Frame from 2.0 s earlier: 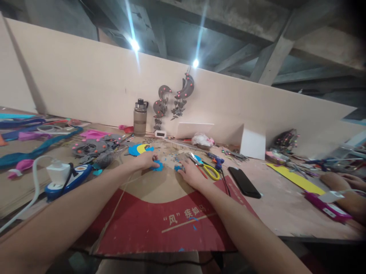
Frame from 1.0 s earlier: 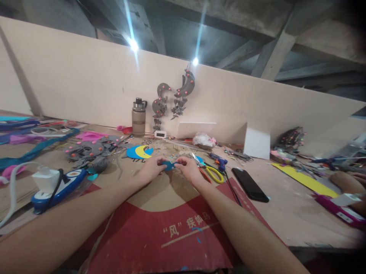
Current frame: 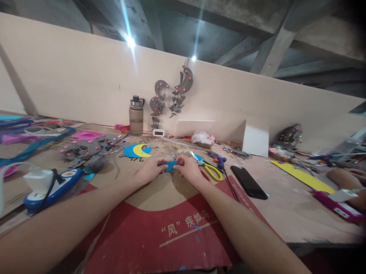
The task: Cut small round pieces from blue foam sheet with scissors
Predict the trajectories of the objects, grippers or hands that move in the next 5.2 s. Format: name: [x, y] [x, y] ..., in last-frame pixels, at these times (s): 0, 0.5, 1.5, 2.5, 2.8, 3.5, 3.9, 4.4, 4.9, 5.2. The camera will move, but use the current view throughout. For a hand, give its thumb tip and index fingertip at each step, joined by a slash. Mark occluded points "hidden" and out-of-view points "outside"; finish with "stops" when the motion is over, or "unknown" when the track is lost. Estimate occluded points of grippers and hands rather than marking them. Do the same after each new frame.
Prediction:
small blue foam piece: [170, 166] [170, 166] [174, 165] [172, 162] [171, 157] [174, 158] stops
left hand: [167, 167]/[169, 168] [168, 167]/[171, 167] [170, 169]/[175, 167] [170, 165]/[171, 164] [172, 159]/[169, 159] [173, 158]/[169, 162] [171, 158]/[173, 159] [171, 156]/[175, 158] [171, 157]/[175, 156] [171, 159]/[175, 157]

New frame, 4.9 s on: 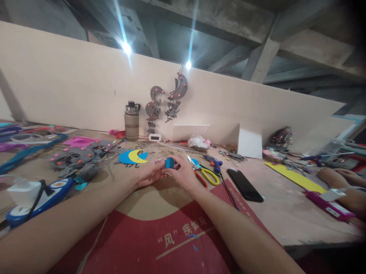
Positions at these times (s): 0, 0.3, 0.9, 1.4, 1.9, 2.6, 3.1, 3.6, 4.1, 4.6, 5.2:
small blue foam piece: [169, 163] [170, 164] [169, 164] [168, 164] [170, 166] [170, 168] [169, 171] [171, 170] [169, 172] stops
left hand: [167, 163]/[171, 161] [168, 165]/[171, 163] [167, 164]/[170, 163] [167, 162]/[170, 164] [170, 163]/[168, 166] [170, 172]/[171, 171] [167, 174]/[171, 174] [168, 172]/[170, 172] [166, 173]/[168, 173] stops
right hand: [166, 168]/[165, 159] [167, 170]/[164, 160] [166, 169]/[165, 159] [166, 170]/[165, 161] [168, 172]/[166, 160] [171, 171]/[173, 171] [172, 176]/[170, 175] [173, 174]/[170, 175] [172, 171]/[170, 167] [172, 172]/[169, 171] [172, 171]/[170, 172]

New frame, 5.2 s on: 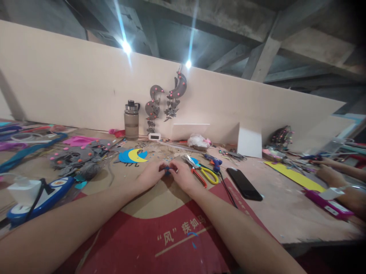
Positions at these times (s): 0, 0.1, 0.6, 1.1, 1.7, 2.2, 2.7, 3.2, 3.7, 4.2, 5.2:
small blue foam piece: [167, 170] [167, 171] [167, 168] [169, 163] [168, 161] [169, 162] stops
left hand: [164, 171]/[168, 172] [164, 171]/[168, 172] [166, 170]/[168, 169] [166, 158]/[167, 163] [168, 162]/[165, 165] [167, 162]/[164, 165] [168, 161]/[165, 165] [169, 164]/[165, 165] [170, 164]/[168, 164] [170, 167]/[168, 168] [168, 166]/[166, 165]
right hand: [171, 170]/[170, 171] [171, 170]/[170, 172] [170, 169]/[170, 167] [170, 164]/[172, 162] [167, 168]/[169, 156] [169, 168]/[168, 159] [170, 169]/[167, 160] stops

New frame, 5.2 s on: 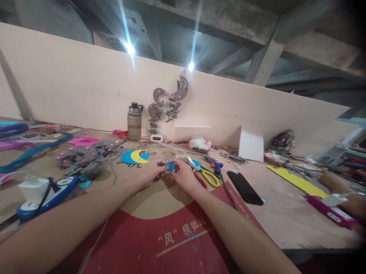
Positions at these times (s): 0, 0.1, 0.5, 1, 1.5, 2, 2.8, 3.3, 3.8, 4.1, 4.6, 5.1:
left hand: [170, 168]/[167, 167] [170, 167]/[169, 166] [170, 165]/[167, 167] [171, 165]/[168, 168] [170, 165]/[168, 168] [168, 163]/[165, 166] [168, 164]/[166, 166] [171, 166]/[168, 167] [168, 174]/[169, 172] stops
right hand: [172, 174]/[169, 164] [172, 173]/[169, 164] [169, 170]/[170, 160] [170, 168]/[172, 168] [172, 166]/[174, 167] [175, 161]/[177, 166] [174, 161]/[174, 166] [170, 165]/[172, 166] [173, 175]/[170, 174] [172, 174]/[170, 172] stops

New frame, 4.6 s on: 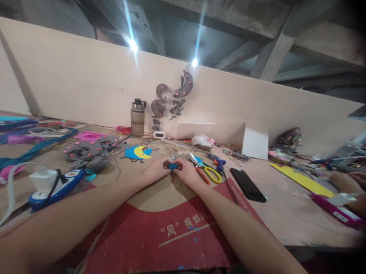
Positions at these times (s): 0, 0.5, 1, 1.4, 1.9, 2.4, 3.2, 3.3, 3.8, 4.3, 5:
left hand: [169, 170]/[171, 169] [168, 168]/[172, 167] [168, 170]/[171, 171] [168, 169]/[170, 172] [169, 170]/[171, 170] [169, 171]/[173, 168] [172, 159]/[171, 157] [172, 160]/[171, 157] [174, 159]/[176, 161] [173, 162]/[175, 159] [175, 165]/[179, 159]
right hand: [175, 171]/[172, 166] [175, 171]/[172, 165] [176, 172]/[174, 169] [175, 171]/[172, 167] [175, 170]/[173, 168] [174, 172]/[173, 168] [168, 169]/[169, 154] [168, 168]/[169, 154] [171, 165]/[171, 160] [169, 166]/[171, 154] [172, 168]/[173, 160]

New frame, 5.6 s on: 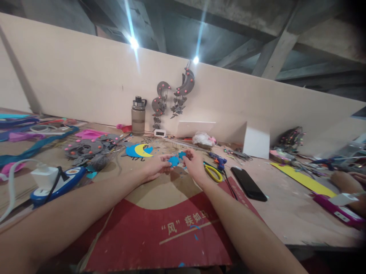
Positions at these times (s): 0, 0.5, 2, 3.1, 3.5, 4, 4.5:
left hand: [174, 165]/[176, 157] [173, 164]/[175, 157] [170, 168]/[175, 164] [170, 169]/[174, 169] [170, 169]/[173, 169] [170, 168]/[173, 168] [173, 163]/[171, 158]
right hand: [182, 157]/[182, 153] [179, 159]/[181, 157] [177, 170]/[174, 163] [177, 170]/[174, 164] [177, 169]/[173, 165] [176, 169]/[174, 165] [177, 164]/[177, 165]

